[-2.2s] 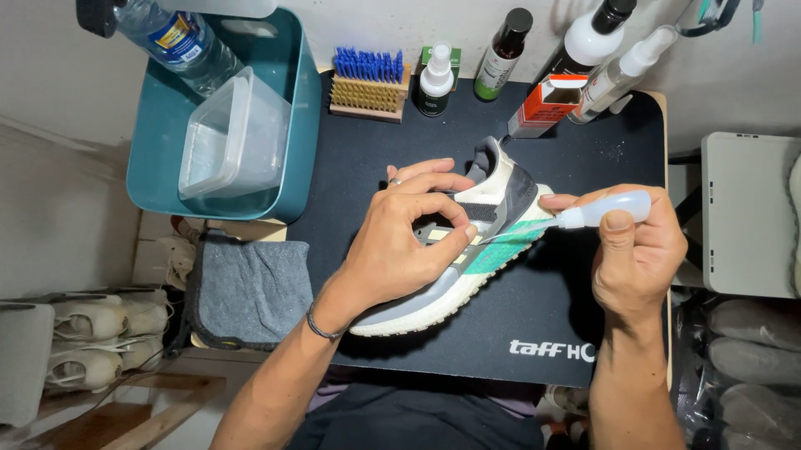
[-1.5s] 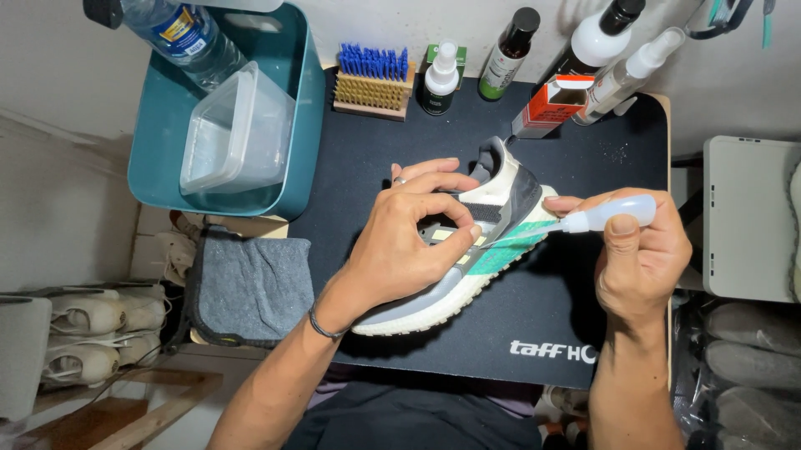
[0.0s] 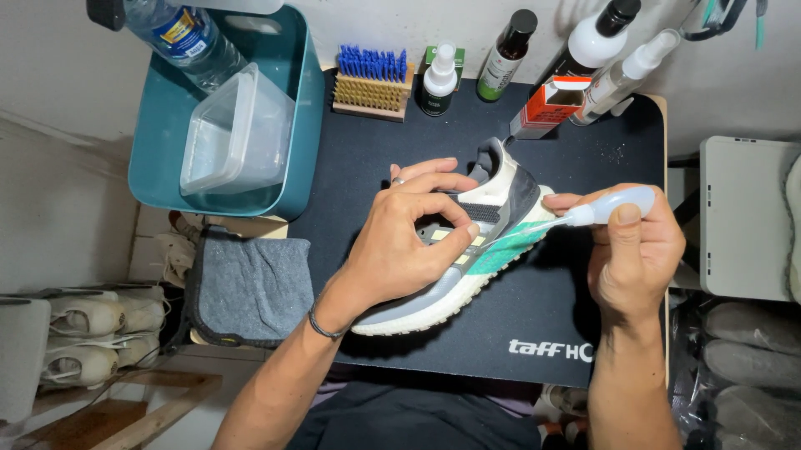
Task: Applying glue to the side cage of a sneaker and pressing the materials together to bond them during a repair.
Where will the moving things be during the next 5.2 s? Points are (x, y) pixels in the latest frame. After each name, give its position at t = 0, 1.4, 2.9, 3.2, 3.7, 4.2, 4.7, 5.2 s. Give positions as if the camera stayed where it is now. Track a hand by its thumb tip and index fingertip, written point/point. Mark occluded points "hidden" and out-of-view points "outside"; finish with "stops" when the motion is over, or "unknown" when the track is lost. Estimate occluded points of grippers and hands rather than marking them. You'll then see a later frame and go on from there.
small translucent glue bottle with long nozzle: (612, 207) (590, 192) stops
left hand: (473, 229)/(467, 243) (468, 230)/(475, 244) (462, 259)/(478, 252) (465, 258)/(480, 251) (469, 260)/(482, 249) stops
right hand: (625, 203)/(602, 205) (571, 200)/(593, 186) (488, 267)/(493, 239) (487, 267)/(495, 236) (489, 267)/(498, 232) (488, 267)/(496, 234) (487, 267)/(498, 229) (488, 267)/(498, 228)

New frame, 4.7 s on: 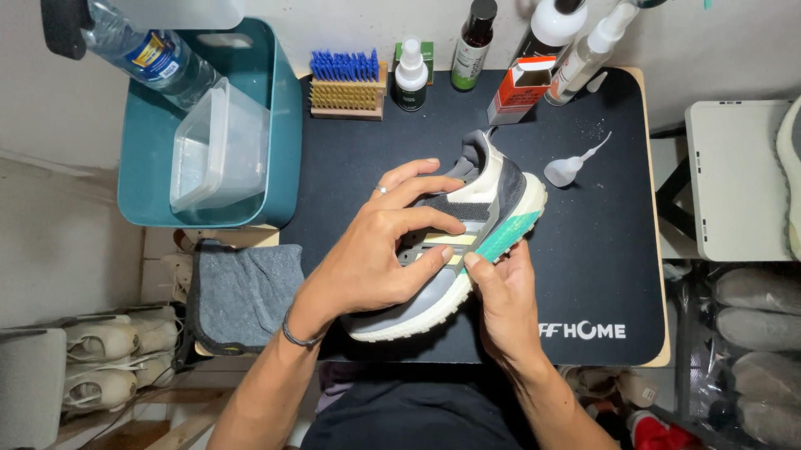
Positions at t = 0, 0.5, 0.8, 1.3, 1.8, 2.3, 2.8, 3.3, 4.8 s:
left hand: (450, 249)/(461, 237) (450, 250)/(462, 241) (449, 249)/(460, 240) (447, 247)/(465, 241) (448, 253)/(465, 244) (428, 244)/(456, 229) (446, 249)/(460, 251) stops

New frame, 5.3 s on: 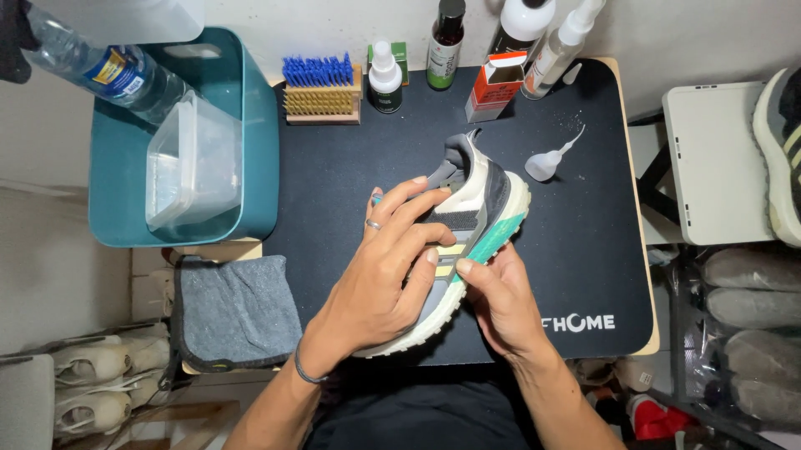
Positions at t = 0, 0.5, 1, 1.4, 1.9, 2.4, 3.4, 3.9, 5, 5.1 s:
gray and white sneaker with green midsole: (444, 251) (444, 250) (443, 251) (442, 251) (442, 251) (442, 251) (440, 251) (436, 249) (419, 237) (415, 235)
small translucent glue bottle with long nozzle: (544, 164) (544, 164) (544, 164) (544, 164) (544, 164) (544, 164) hidden hidden (559, 190) (549, 201)
left hand: (428, 249)/(450, 247) (429, 254)/(449, 247) (428, 253)/(447, 246) (429, 254)/(446, 247) (430, 256)/(445, 246) (428, 256)/(444, 246) (435, 278)/(443, 228) (448, 287)/(412, 213) (427, 272)/(386, 166) (424, 270)/(380, 162)
right hand: (459, 260)/(460, 214) (459, 260)/(461, 215) (462, 255)/(459, 223) (462, 255)/(457, 223) (460, 254)/(457, 223) (459, 257)/(458, 224) (464, 263)/(460, 223) (460, 262)/(460, 225) (543, 198)/(555, 200) (534, 215)/(539, 197)

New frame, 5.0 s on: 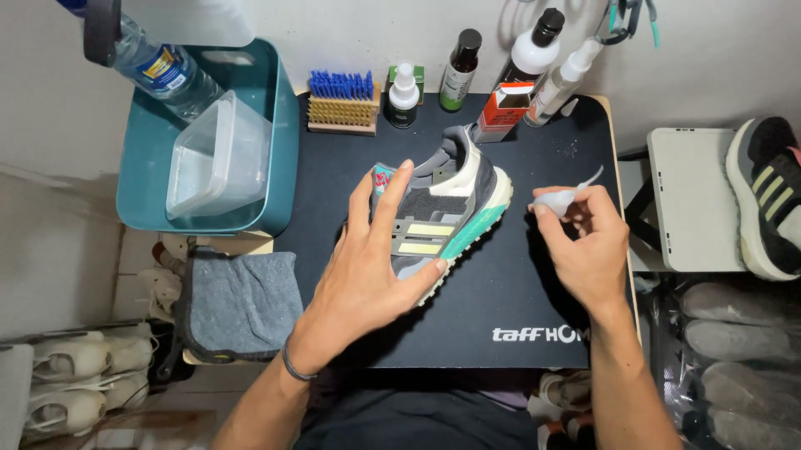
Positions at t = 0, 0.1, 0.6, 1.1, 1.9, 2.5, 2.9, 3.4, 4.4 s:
small translucent glue bottle with long nozzle: (557, 201) (547, 210) (540, 224) (555, 206) (553, 213) (547, 212) stops
left hand: (439, 264)/(408, 165) (436, 262)/(402, 163) (435, 261)/(405, 164) (433, 256)/(400, 159) (436, 259)/(421, 176) stops
right hand: (542, 208)/(553, 209) (535, 222)/(540, 206) (543, 238)/(544, 227) (574, 211)/(557, 205) (564, 213)/(561, 219) (558, 212)/(559, 220) stops

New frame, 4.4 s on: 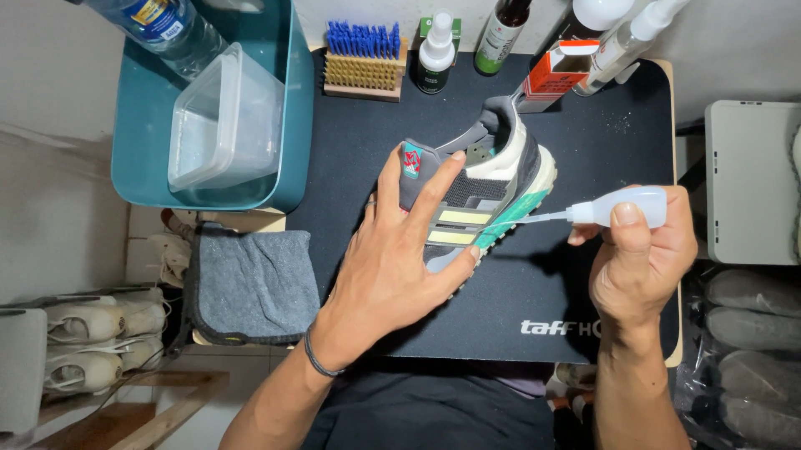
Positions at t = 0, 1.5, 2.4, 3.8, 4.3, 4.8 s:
gray and white sneaker with green midsole: (467, 220) (466, 220) (467, 219) (467, 219) (459, 210) (459, 206)
small translucent glue bottle with long nozzle: (621, 207) (619, 208) (619, 206) (624, 203) (613, 207) (602, 209)
left hand: (471, 255)/(459, 156) (472, 255)/(459, 156) (472, 255)/(459, 156) (471, 255)/(457, 156) (461, 253)/(447, 140) (456, 249)/(447, 138)
right hand: (622, 204)/(623, 208) (620, 204)/(619, 209) (624, 202)/(620, 206) (628, 197)/(624, 205) (619, 201)/(603, 213) (605, 204)/(597, 216)

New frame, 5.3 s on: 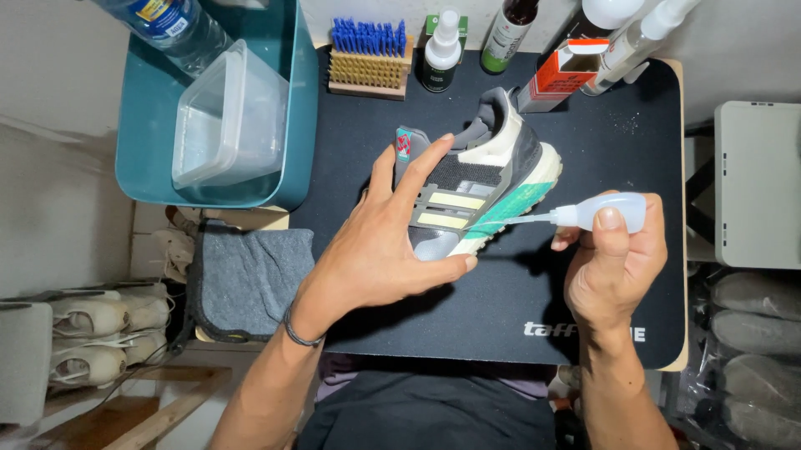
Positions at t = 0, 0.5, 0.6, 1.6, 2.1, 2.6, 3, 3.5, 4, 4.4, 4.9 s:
small translucent glue bottle with long nozzle: (603, 214) (600, 212) (599, 213) (590, 200) (587, 199) (591, 198) (610, 202) (630, 216) (614, 213) stops
left hand: (467, 265)/(451, 139) (464, 265)/(451, 140) (466, 264)/(449, 138) (463, 252)/(440, 136) (460, 250)/(437, 138) (458, 249)/(435, 137) (460, 248)/(441, 145) (468, 248)/(450, 158) (462, 251)/(446, 159) stops
right hand: (607, 208)/(605, 212) (604, 208)/(600, 212) (604, 207)/(601, 211) (597, 195)/(583, 204) (594, 193)/(580, 205) (597, 194)/(587, 204) (618, 195)/(600, 205) (635, 210)/(624, 214) (616, 206)/(612, 210) stops

